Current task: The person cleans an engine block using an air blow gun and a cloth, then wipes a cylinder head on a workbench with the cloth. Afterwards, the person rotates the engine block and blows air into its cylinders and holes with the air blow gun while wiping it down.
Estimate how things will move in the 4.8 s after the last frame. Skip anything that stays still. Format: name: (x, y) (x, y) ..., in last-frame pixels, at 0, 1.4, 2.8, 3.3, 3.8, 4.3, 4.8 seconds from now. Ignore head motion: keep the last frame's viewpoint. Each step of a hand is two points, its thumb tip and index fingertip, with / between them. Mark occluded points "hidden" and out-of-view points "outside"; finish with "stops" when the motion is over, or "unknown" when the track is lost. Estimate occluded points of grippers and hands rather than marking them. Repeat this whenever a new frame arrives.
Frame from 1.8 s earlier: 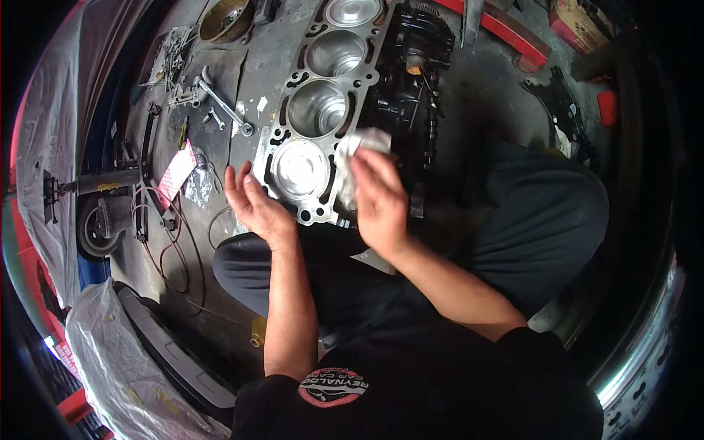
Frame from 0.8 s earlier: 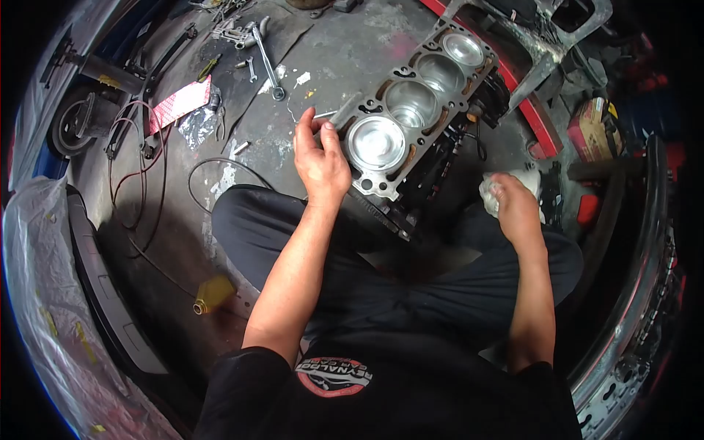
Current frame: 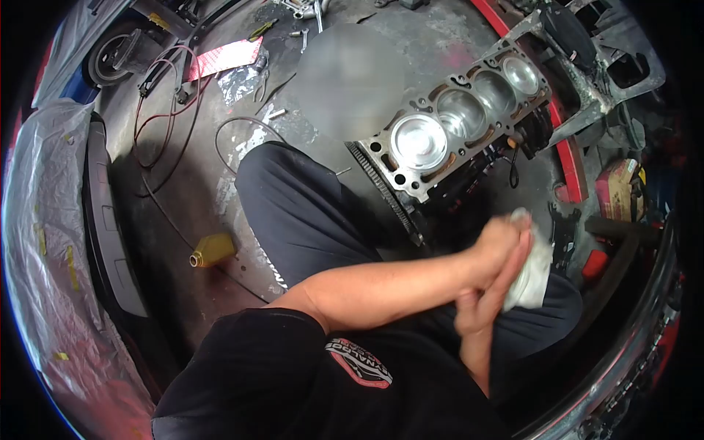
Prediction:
white cloth: (529, 267) (600, 290) (373, 127) (318, 105) (301, 155) (422, 116) (406, 112)
left hand: (521, 202)/(538, 207) (614, 272)/(606, 255) (367, 160)/(387, 141) (329, 133)/(350, 114) (291, 160)/(294, 138) (399, 138)/(423, 123) (400, 154)/(395, 142)
right hand: (462, 289)/(520, 239) (628, 319)/(639, 293) (455, 182)/(483, 165) (428, 175)/(480, 158) (383, 181)/(405, 136) (594, 187)/(604, 169) (545, 284)/(533, 273)

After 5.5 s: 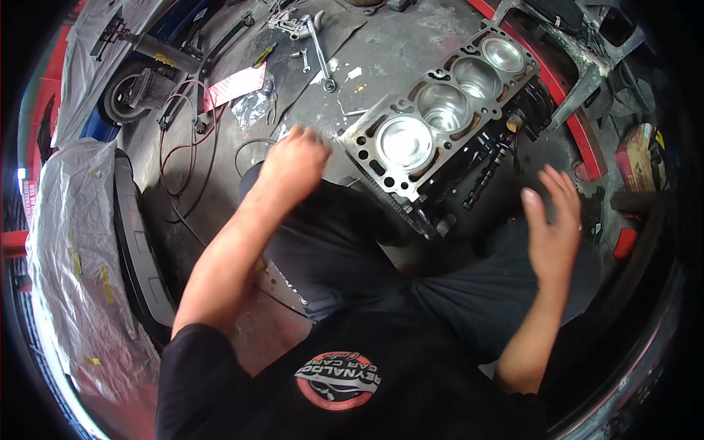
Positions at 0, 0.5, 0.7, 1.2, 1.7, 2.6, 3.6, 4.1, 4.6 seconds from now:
white cloth: (284, 133) (230, 201) (232, 191) (240, 150) (474, 53) outside (543, 197) (466, 42) (615, 242)
left hand: (322, 163)/(319, 155) (212, 214)/(210, 189) (216, 211)/(213, 187) (220, 140)/(216, 127) (469, 51)/(471, 44) outside (457, 235)/(467, 170) (341, 146)/(337, 122) (338, 151)/(331, 126)
right hand: (529, 194)/(543, 176) (345, 148)/(353, 107) (390, 115)/(392, 73) (471, 47)/(485, 28) (535, 61)/(532, 57) (539, 76)/(549, 67) (561, 178)/(566, 159) (484, 74)/(463, 71) (601, 203)/(604, 198)

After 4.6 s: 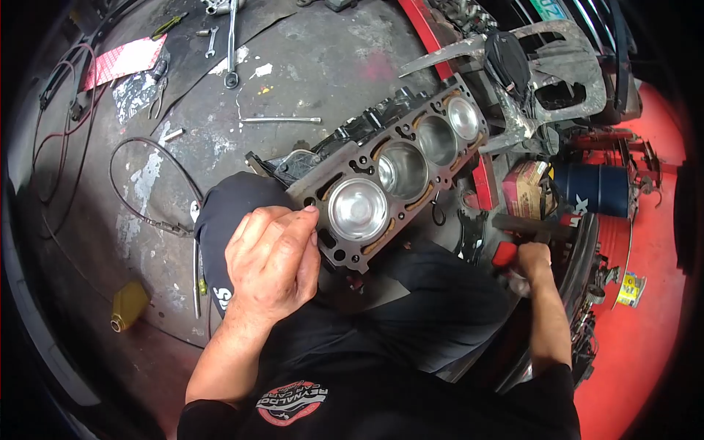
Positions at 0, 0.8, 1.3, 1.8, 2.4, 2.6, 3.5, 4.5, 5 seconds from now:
white cloth: (517, 282) (435, 158) (561, 231) (433, 133) hidden hidden (457, 305) (363, 354) (329, 416)
long-nozzle metal air blow gun: (179, 230) (179, 230) (179, 230) (179, 230) (179, 230) (179, 230) (197, 231) (136, 278) (242, 285)
left hand: (303, 236)/(312, 214) (308, 238)/(318, 220) (302, 239)/(310, 224) (310, 256)/(319, 244) (309, 248)/(313, 218) (316, 243)/(319, 219) (189, 242)/(187, 223) (106, 287)/(98, 279) (164, 415)/(140, 371)
right hand: (508, 252)/(510, 246) (410, 124)/(398, 127) (554, 204)/(537, 191) (463, 166)/(444, 150) (445, 158)/(445, 156) (442, 153)/(438, 150) (456, 300)/(459, 293) (364, 342)/(345, 328) (300, 403)/(229, 392)

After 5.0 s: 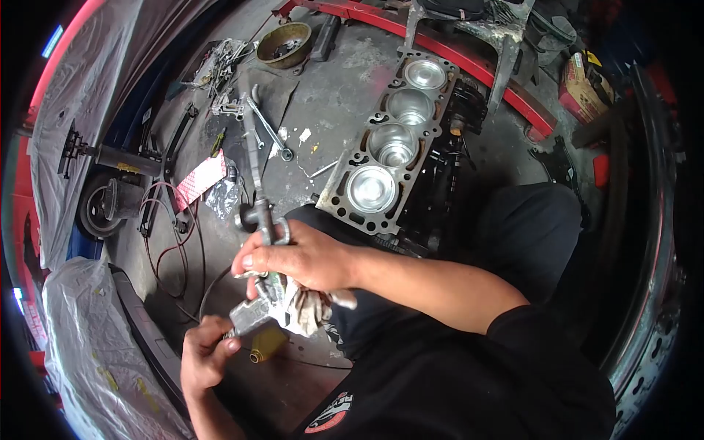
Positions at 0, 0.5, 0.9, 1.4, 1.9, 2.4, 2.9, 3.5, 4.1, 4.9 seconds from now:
white cloth: (303, 307) (445, 276) (463, 178) (474, 160) (407, 114) (441, 121) (529, 116) (409, 101) (438, 103) (478, 109)
long-nozzle metal air blow gun: (265, 242) (382, 218) (365, 142) (341, 130) (249, 200) (222, 247) (295, 229) (273, 238) (280, 244) (330, 188)
left hand: (243, 352)/(236, 328) (375, 280)/(364, 224) (370, 174)/(355, 154) (344, 162)/(326, 158) (255, 241)/(248, 214) (236, 280)/(227, 261) (291, 263)/(282, 244) (282, 276)/(264, 251) (285, 283)/(270, 259) (341, 229)/(325, 216)
right hand: (246, 257)/(239, 273) (393, 234)/(376, 245) (465, 179)/(456, 160) (471, 136)/(475, 133) (417, 115)/(403, 113) (405, 122)/(412, 123) (521, 95)/(521, 82) (409, 107)/(413, 103) (433, 114)/(437, 114) (487, 87)/(490, 82)

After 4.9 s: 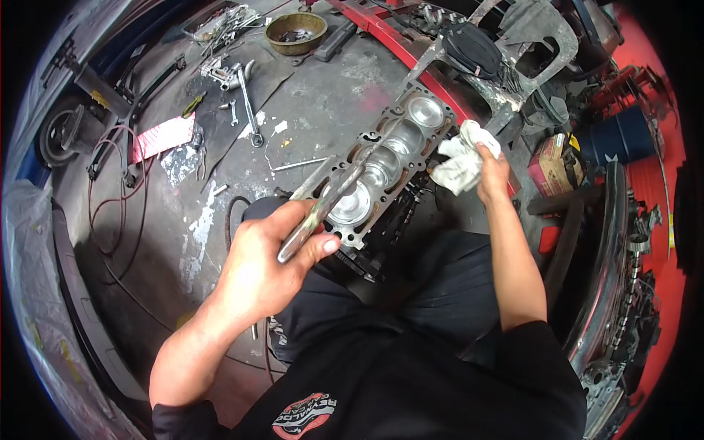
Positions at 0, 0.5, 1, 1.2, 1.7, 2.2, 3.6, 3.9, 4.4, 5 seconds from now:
white cloth: (462, 159) (411, 86) (353, 169) (329, 267) (403, 190) (335, 182) (325, 296) (320, 298) (320, 294) (270, 268)
long-nozzle metal air blow gun: (332, 195) (326, 187) (205, 258) (208, 296) (250, 306) (188, 305) (231, 243) (261, 176) (249, 254) (159, 317)
left hand: (339, 239)/(321, 221) (343, 217)/(326, 204) (222, 293)/(215, 276) (212, 341)/(202, 328) (248, 350)/(234, 330) (197, 349)/(182, 338) (243, 289)/(201, 285) (271, 201)/(213, 200) (260, 330)/(187, 290) (167, 385)/(134, 351)
right hand: (478, 144)/(481, 140) (409, 102)/(413, 87) (349, 194)/(346, 179) (342, 288)/(331, 280) (404, 194)/(412, 179) (318, 201)/(304, 181) (330, 305)/(329, 291) (326, 305)/(325, 294) (329, 300)/(325, 287) (288, 288)/(276, 281)

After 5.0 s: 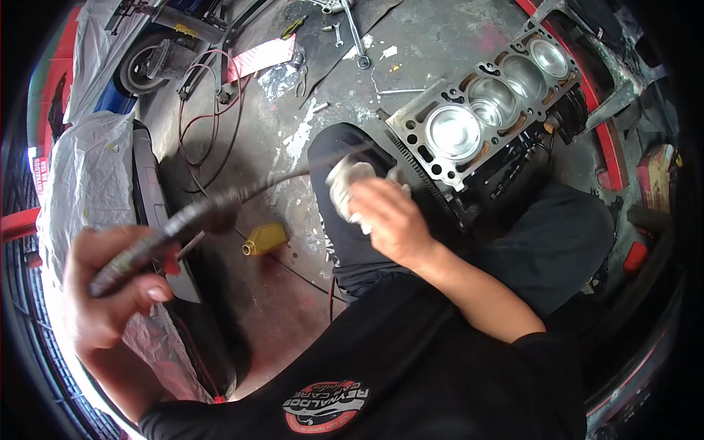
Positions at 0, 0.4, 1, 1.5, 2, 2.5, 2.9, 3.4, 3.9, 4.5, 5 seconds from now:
white cloth: (352, 187) (308, 138) (423, 234) (424, 232) (423, 231) (470, 175) (430, 228) (420, 229) (482, 170) (405, 211) (410, 178)
long-nozzle metal air blow gun: (192, 218) (141, 218) (290, 246) (355, 260) (382, 181) (200, 194) (216, 196) (302, 170) (280, 114) (354, 102) (399, 90)
left hand: (173, 293)/(159, 252) (141, 272)/(141, 251) (281, 327)/(232, 281) (350, 351)/(290, 288) (368, 266)/(307, 178) (188, 314)/(180, 233) (216, 267)/(201, 228) (294, 231)/(257, 201) (253, 173)/(224, 145) (348, 162)/(301, 142) (390, 144)/(341, 124)
right hand: (367, 213)/(355, 202) (325, 143)/(309, 138) (429, 238)/(424, 234) (430, 233)/(424, 227) (429, 232)/(423, 226) (480, 200)/(487, 178) (411, 244)/(404, 236) (419, 238)/(422, 224) (493, 181)/(502, 150) (414, 211)/(414, 183) (412, 189)/(437, 126)

